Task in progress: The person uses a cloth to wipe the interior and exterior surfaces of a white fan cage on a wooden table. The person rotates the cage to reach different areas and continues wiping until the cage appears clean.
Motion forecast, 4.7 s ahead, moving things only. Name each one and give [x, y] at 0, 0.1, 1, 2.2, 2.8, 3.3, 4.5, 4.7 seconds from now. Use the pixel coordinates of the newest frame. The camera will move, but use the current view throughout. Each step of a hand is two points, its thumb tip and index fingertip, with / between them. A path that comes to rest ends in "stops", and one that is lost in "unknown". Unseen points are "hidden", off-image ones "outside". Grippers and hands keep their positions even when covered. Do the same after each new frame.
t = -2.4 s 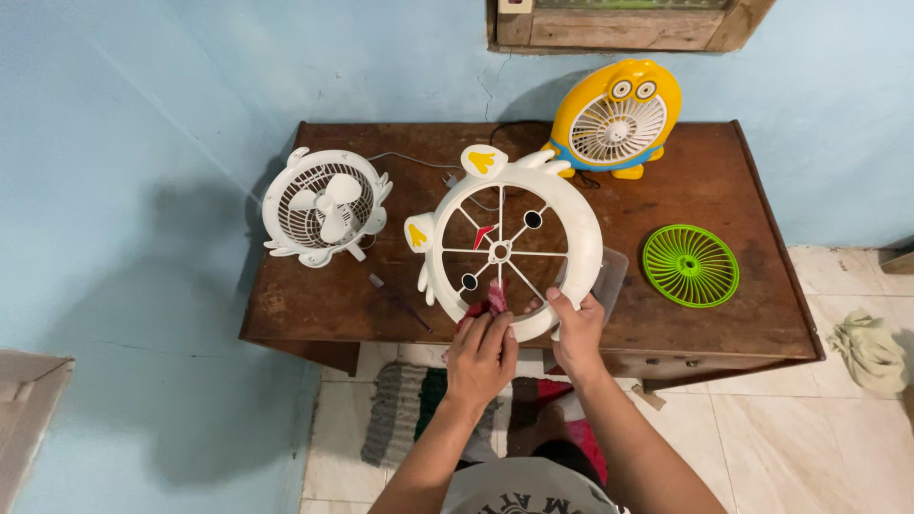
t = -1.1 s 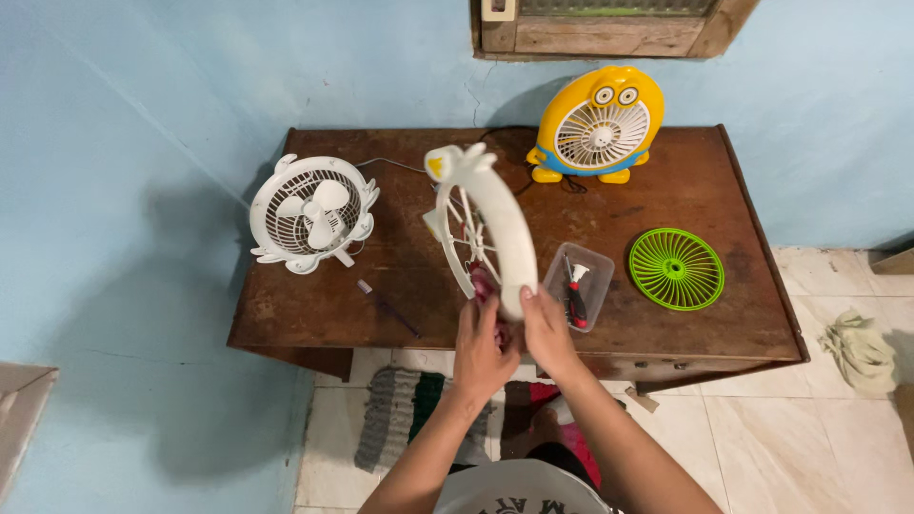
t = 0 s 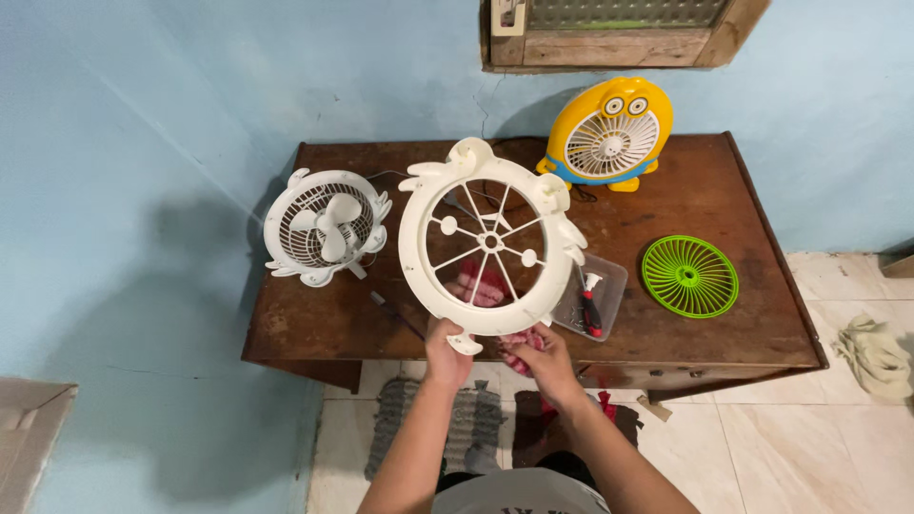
white fan cage cover with ears: [490, 243] [478, 242] [516, 276] [526, 274] [573, 264] [659, 252] [634, 278] [611, 260]
red and pink striped cloth: [507, 321] [548, 319] [511, 312] [541, 318] [603, 290] [622, 308] [643, 318] [638, 316]
left hand: [456, 324]/[462, 292] [443, 326]/[441, 282] [464, 356]/[475, 318] [488, 365]/[493, 308] [523, 341]/[531, 302] [591, 337]/[610, 298] [580, 349]/[588, 317] [582, 323]/[573, 301]
right hand: [513, 346]/[510, 333] [546, 333]/[544, 324] [501, 341]/[501, 307] [541, 347]/[537, 318] [599, 320]/[597, 290] [614, 331]/[611, 295] [635, 321]/[626, 311] [637, 322]/[631, 310]

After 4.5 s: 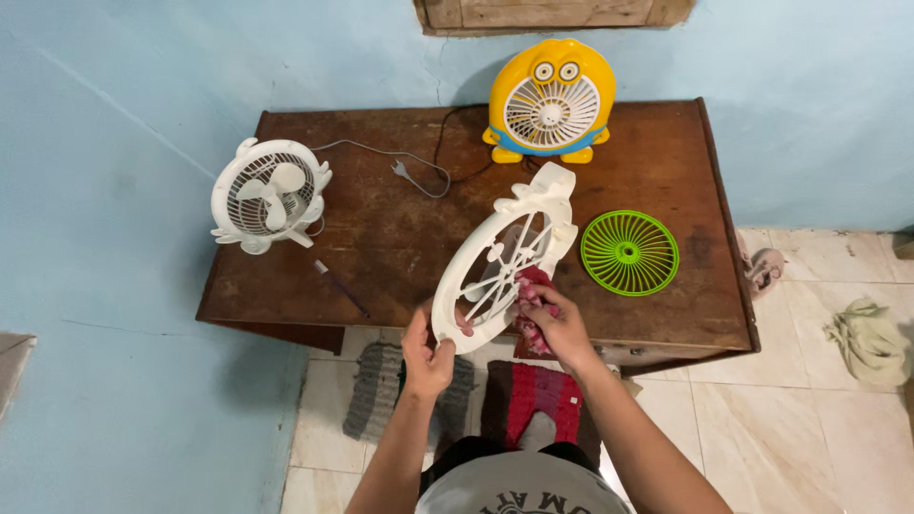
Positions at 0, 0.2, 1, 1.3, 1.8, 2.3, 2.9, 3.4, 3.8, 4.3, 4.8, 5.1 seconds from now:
white fan cage cover with ears: [504, 266] [485, 247] [489, 239] [496, 240] [479, 238] [453, 246] [413, 261] [414, 278] [423, 283] [468, 270] [475, 240] [465, 246]
red and pink striped cloth: [534, 304] [528, 304] [482, 313] [472, 282] [469, 296] [439, 273] [411, 276] [450, 246] [486, 245] [486, 238] [459, 276] [503, 256]
left hand: [447, 334]/[453, 303] [449, 309]/[444, 287] [434, 281]/[433, 268] [434, 289]/[437, 273] [423, 292]/[422, 264] [390, 290]/[393, 266] [338, 289]/[343, 275] [348, 295]/[357, 277] [351, 298]/[361, 285] [399, 297]/[409, 288] [410, 287]/[418, 275] [409, 294]/[417, 284]
right hand: [525, 307]/[519, 297] [524, 309]/[520, 296] [474, 301]/[467, 298] [460, 283]/[458, 276] [459, 283]/[452, 274] [420, 256]/[419, 245] [391, 281]/[391, 269] [412, 262]/[414, 239] [450, 261]/[452, 232] [464, 267]/[463, 240] [476, 303]/[463, 277] [523, 272]/[511, 245]

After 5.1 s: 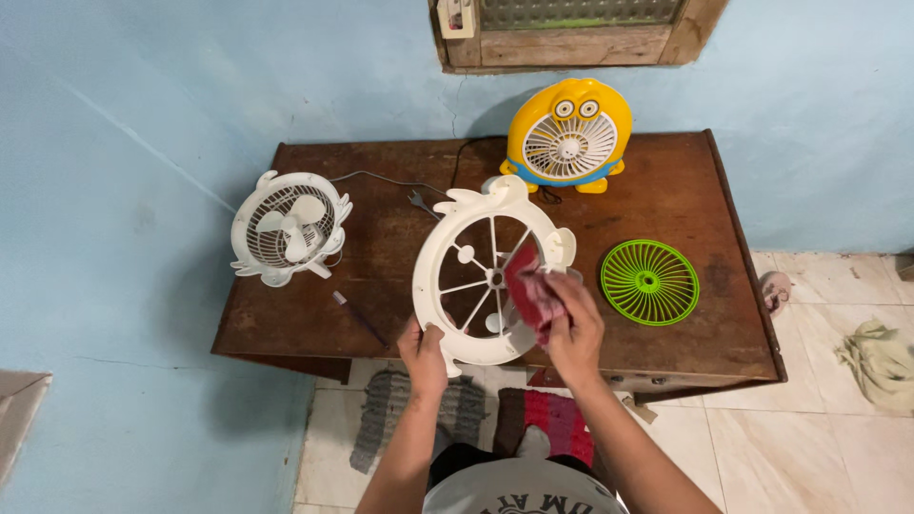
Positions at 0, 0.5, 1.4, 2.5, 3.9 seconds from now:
white fan cage cover with ears: [491, 278] [504, 290] [448, 275] [404, 247] [398, 243]
red and pink striped cloth: [530, 288] [532, 280] [479, 332] [494, 272] [494, 272]
left hand: [438, 329]/[446, 319] [449, 335]/[457, 322] [410, 338]/[411, 321] [420, 293]/[421, 269] [288, 292]/[292, 287]
right hand: [558, 306]/[545, 280] [524, 331]/[516, 299] [498, 368]/[482, 355] [465, 279]/[473, 268] [376, 317]/[377, 305]

